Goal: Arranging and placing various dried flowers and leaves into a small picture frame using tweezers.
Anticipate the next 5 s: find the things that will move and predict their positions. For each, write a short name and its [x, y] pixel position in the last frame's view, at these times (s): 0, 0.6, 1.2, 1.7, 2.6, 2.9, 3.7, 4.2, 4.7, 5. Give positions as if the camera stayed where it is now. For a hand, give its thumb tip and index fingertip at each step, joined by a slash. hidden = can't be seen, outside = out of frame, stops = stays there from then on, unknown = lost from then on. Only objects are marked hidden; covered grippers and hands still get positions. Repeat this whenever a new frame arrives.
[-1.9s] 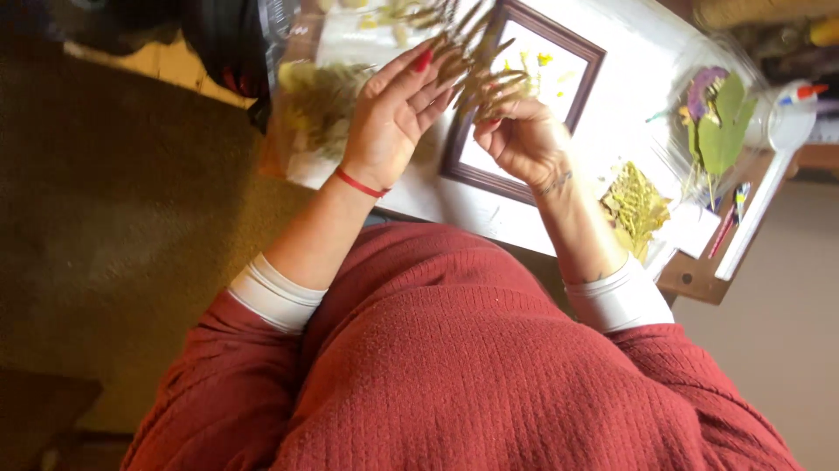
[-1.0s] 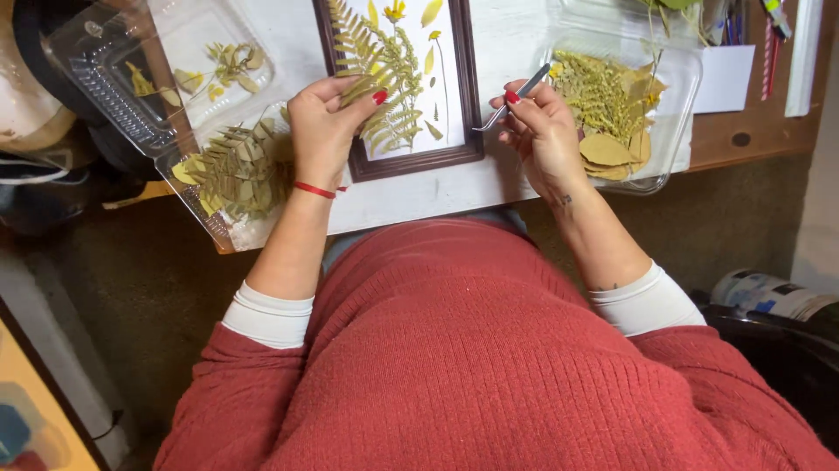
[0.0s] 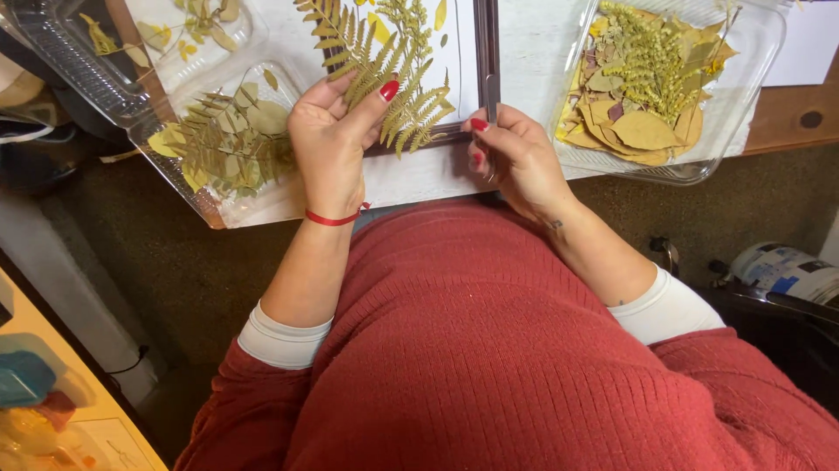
large dried fern frond: [375, 71] [383, 88] [369, 95] [359, 96] [352, 104] [306, 98] [245, 128] stops
metal tweezers: [492, 115] [479, 134] [489, 115] [498, 117] [513, 121] [493, 85] [369, 77] [363, 72] [366, 55] [365, 56]
small curved fern leaflet: hidden hidden hidden [477, 108] [491, 99] [467, 83] [405, 93] [371, 98] stops
left hand: [386, 91]/[375, 69] [394, 106]/[384, 84] [385, 111]/[375, 89] [384, 113]/[373, 95] [377, 119]/[369, 113] [329, 111]/[319, 101] [265, 135]/[254, 120] stops
right hand: [481, 124]/[472, 127] [443, 137]/[443, 138] [456, 122]/[458, 129] [465, 115]/[463, 116] [479, 111]/[477, 112] [452, 91]/[453, 92] [365, 103]/[378, 92] [366, 112]/[369, 95] [359, 93]/[373, 83] [355, 98]/[373, 82]

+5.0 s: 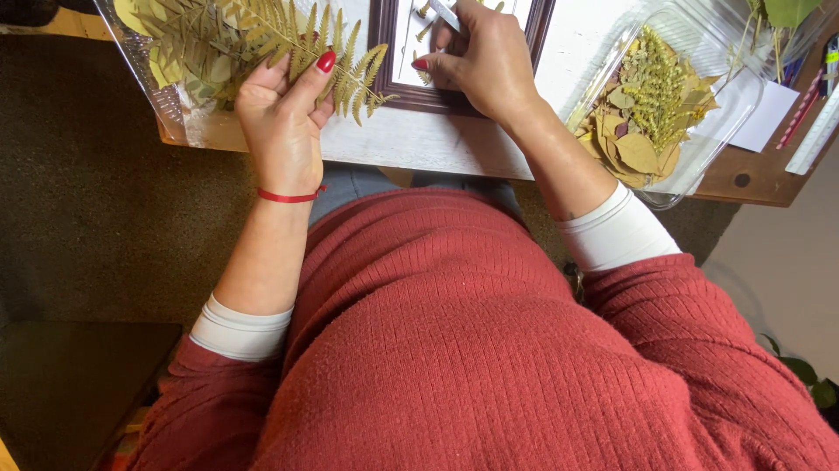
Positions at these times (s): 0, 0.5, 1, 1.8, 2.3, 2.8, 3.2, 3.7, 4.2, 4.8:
large dried fern frond: [300, 48] [304, 47] [296, 40] outside outside outside outside outside outside outside
metal tweezers: [448, 16] [446, 23] [504, 9] [662, 50] [552, 59] [538, 61] [538, 59] [554, 65] [565, 40] [542, 52]
small fern leaflet: hidden hidden hidden hidden hidden hidden hidden [537, 50] [545, 48] [512, 74]
left hand: [322, 64]/[313, 40] [326, 62]/[318, 43] [331, 63]/[323, 41] outside [447, 6]/outside [450, 22]/outside [443, 23]/outside [419, 19]/[416, 0] outside outside
right hand: [420, 58]/[447, 48] [419, 68]/[448, 50] [469, 33]/[489, 33] [630, 39]/[626, 44] [517, 70]/[508, 61] [498, 64]/[493, 68] [499, 57]/[492, 60] [521, 49]/[512, 50] [541, 55]/[548, 64] [520, 71]/[532, 67]

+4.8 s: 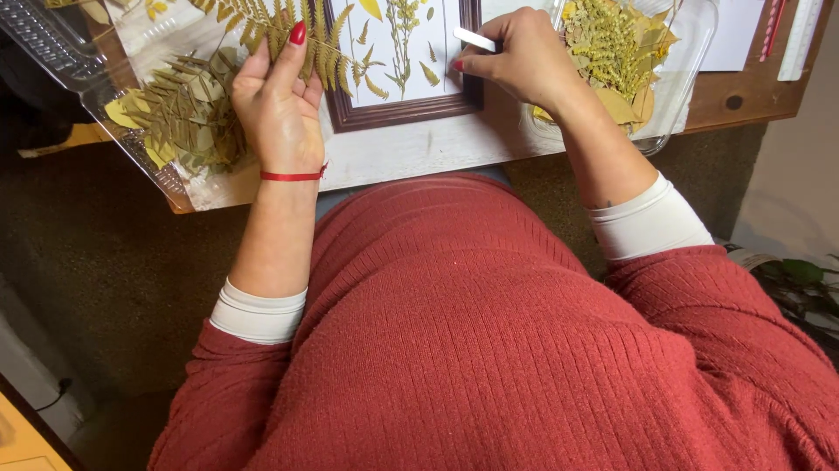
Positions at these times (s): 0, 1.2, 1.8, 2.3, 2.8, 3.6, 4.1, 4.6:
large dried fern frond: [278, 29] [269, 29] [280, 33] [297, 21] [313, 19] [373, 33] [381, 55] [352, 59]
metal tweezers: [480, 41] [499, 75] [454, 126] [455, 119] [460, 114] [495, 75] [471, 78] [477, 92]
small fern leaflet: [458, 68] [456, 65] [453, 57] [470, 54] [478, 48] [453, 61] stops
left hand: [294, 42]/[287, 22] [288, 44]/[280, 24] [296, 44]/[288, 30] [317, 39]/[305, 22] [328, 37]/[316, 17] [375, 48]/[372, 25] [386, 67]/[379, 44] [386, 80]/[372, 62]
right hand: [464, 63]/[475, 57] [481, 65]/[494, 78] [449, 128]/[470, 125] [449, 122]/[466, 124] [456, 114]/[474, 120] [455, 76]/[449, 70] [429, 85]/[430, 89] [437, 87]/[433, 85]

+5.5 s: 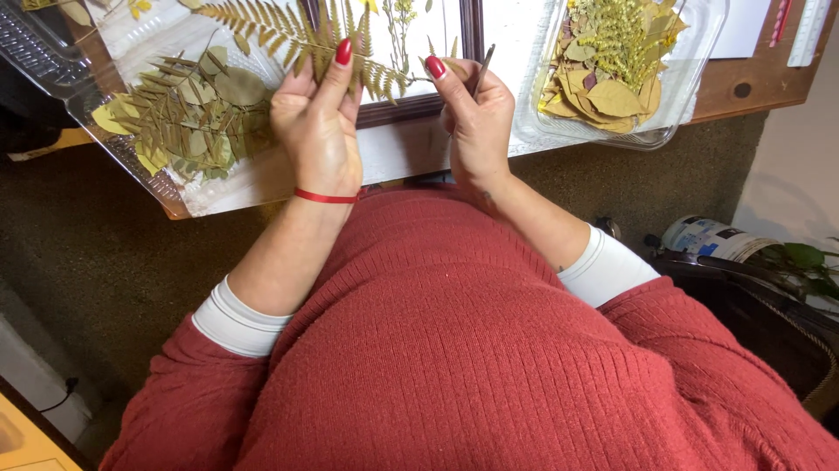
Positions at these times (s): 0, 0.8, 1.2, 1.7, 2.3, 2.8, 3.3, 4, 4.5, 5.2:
large dried fern frond: [315, 46] [272, 40] [266, 37] [265, 38] [274, 33] [277, 34] [284, 33] [315, 42] [335, 54] [318, 61]
metal tweezers: [480, 76] outside outside outside [453, 56] [444, 59] [437, 56] [472, 50] [422, 57] [422, 73]
small fern leaflet: [454, 68] [444, 19] [442, 2] [447, 1] hidden hidden hidden hidden hidden hidden
left hand: [344, 60]/[336, 49] [297, 57]/[285, 36] [292, 55]/[284, 34] [294, 52]/[283, 33] [301, 47]/[291, 30] [304, 48]/[294, 32] [312, 48]/[302, 31] [328, 59]/[322, 47] [350, 71]/[344, 58] [345, 77]/[336, 64]
right hand: [436, 69]/[434, 72] [445, 13]/[461, 9] [443, 14]/[459, 8] [478, 7]/[494, 8] [447, 62]/[471, 62] [436, 63]/[453, 74] [430, 62]/[443, 75] [433, 52]/[429, 53] [379, 75]/[383, 75] [378, 75]/[382, 79]

